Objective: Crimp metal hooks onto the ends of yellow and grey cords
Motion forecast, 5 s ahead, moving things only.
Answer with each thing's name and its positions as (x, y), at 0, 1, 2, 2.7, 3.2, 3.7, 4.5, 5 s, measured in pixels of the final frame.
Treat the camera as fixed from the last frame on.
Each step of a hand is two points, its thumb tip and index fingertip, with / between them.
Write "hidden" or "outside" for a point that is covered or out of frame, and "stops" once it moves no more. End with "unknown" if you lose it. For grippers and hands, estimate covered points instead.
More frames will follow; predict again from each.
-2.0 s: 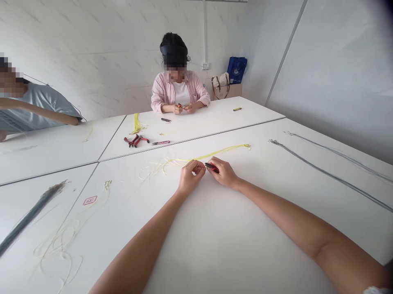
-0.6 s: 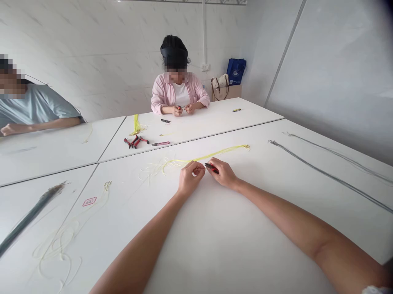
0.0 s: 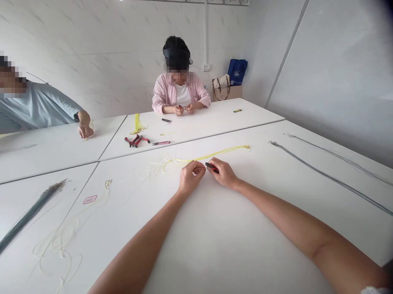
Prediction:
red and black pliers: (212, 167) (211, 167) (232, 151) (249, 147) (248, 146) (251, 145) (245, 140) (244, 140)
bundle of yellow cords with hooks: (208, 156) (208, 156) (208, 156) (208, 156) (208, 156) (208, 156) (196, 162) (191, 162)
pale yellow cord with metal hook: (203, 167) (202, 167) (199, 160) hidden hidden hidden hidden hidden
left hand: (202, 170)/(203, 171) (202, 170)/(203, 172) (169, 165)/(176, 165) (151, 177)/(156, 178) (153, 178)/(157, 178) (153, 178)/(157, 178) (157, 173)/(159, 175) (157, 173)/(160, 175)
right hand: (208, 168)/(211, 171) (209, 168)/(211, 171) (230, 152)/(232, 155) (248, 148)/(247, 150) (248, 149)/(247, 149) (250, 148)/(249, 148) (241, 143)/(243, 141) (240, 145)/(242, 143)

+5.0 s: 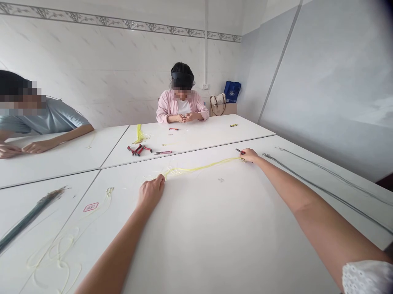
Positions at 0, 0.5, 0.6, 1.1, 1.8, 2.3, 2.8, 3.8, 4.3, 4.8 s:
bundle of yellow cords with hooks: (200, 167) (198, 168) (199, 168) (198, 168) (203, 167) (212, 162) (210, 162) (199, 170) (198, 168) (194, 167)
left hand: (161, 181)/(163, 183) (161, 181)/(163, 183) (161, 181)/(164, 183) (161, 182)/(164, 183) (172, 181)/(173, 182) (217, 164)/(216, 160) (219, 162)/(216, 161) (161, 175)/(161, 174) (179, 170)/(176, 172) (128, 177)/(129, 181)

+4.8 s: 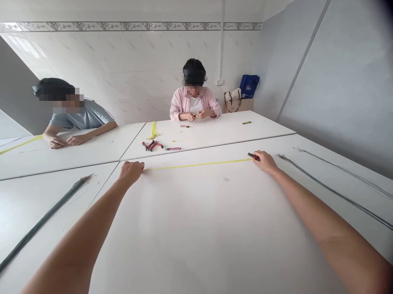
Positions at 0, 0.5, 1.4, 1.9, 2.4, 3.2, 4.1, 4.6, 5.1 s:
red and black pliers: (254, 157) (254, 156) (258, 150) (266, 150) (281, 163) stops
bundle of yellow cords with hooks: (200, 164) (203, 164) (207, 161) (207, 162) stops
left hand: (140, 169)/(141, 172) (189, 167)/(189, 161) (177, 161)/(182, 160) (177, 165)/(184, 161) (171, 179)/(178, 175) (130, 184)/(129, 181) (127, 179)/(121, 179) (119, 185)/(115, 184) unknown
right hand: (254, 159)/(254, 160) (253, 158)/(253, 159) (257, 152)/(254, 151) (261, 149)/(262, 149) (269, 160)/(272, 165) (269, 163)/(271, 166) stops

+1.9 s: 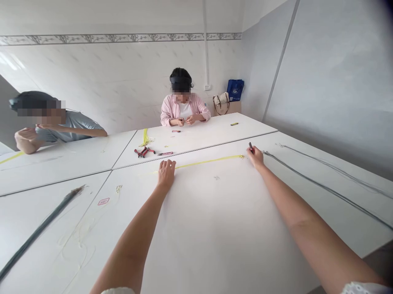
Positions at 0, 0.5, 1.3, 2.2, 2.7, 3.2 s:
red and black pliers: (252, 149) (263, 159) stops
left hand: (170, 169)/(176, 165) (164, 183)/(171, 179) (124, 192)/(123, 189) (121, 188)/(114, 188) (113, 193)/(109, 193) unknown
right hand: (247, 147)/(248, 148) (254, 157)/(256, 161) (253, 159)/(256, 162) stops

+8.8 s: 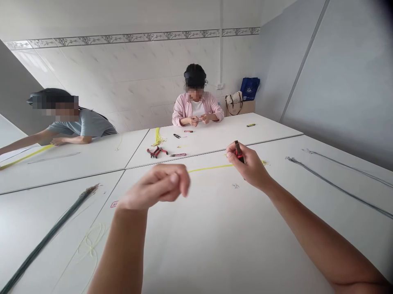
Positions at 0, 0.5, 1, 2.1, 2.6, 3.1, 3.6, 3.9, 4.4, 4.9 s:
red and black pliers: (239, 154) (235, 164) (250, 151) (238, 169) (238, 170) (228, 168) (226, 170) (224, 171) (230, 174) (229, 176)
pale yellow cord with metal hook: (192, 171) (160, 136) (195, 174) (211, 165) (209, 167) (203, 165) (205, 165) stops
left hand: (181, 176)/(183, 198) (134, 137)/(150, 134) (194, 178)/(201, 187) (204, 171)/(216, 172) (211, 173)/(213, 177) (202, 168)/(205, 173) (205, 168)/(206, 175) stops
right hand: (227, 153)/(231, 160) (222, 163)/(229, 171) (234, 148)/(237, 157) (220, 167)/(226, 176) (218, 169)/(227, 179) (229, 171)/(218, 165) (229, 167)/(219, 165) (228, 169)/(221, 168) (226, 175)/(220, 170) (226, 178)/(221, 177)

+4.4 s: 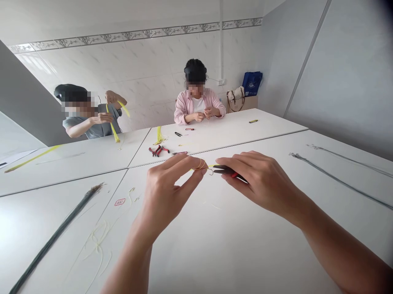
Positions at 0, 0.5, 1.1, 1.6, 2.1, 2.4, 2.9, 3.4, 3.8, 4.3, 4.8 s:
red and black pliers: (230, 172) (228, 175) (224, 174) (232, 167) (224, 166) (222, 167) (222, 165) (223, 166) (225, 166) (221, 174) (223, 172)
left hand: (201, 168)/(204, 174) (202, 169)/(206, 175) (199, 168)/(204, 174) (196, 165)/(199, 171) (196, 169)/(200, 177) (201, 171)/(204, 179) (200, 173)/(205, 181) (201, 174)/(208, 182) (199, 169)/(206, 177) (198, 164)/(205, 171) (200, 165)/(205, 171)
right hand: (225, 173)/(219, 169) (225, 176)/(220, 176) (224, 175)/(219, 176) (227, 170)/(224, 170) (227, 164)/(215, 152) (226, 164)/(215, 155) (225, 165)/(221, 160) (228, 165)/(223, 165) (229, 166)/(224, 169) (220, 176)/(217, 176) (221, 176)/(217, 176)

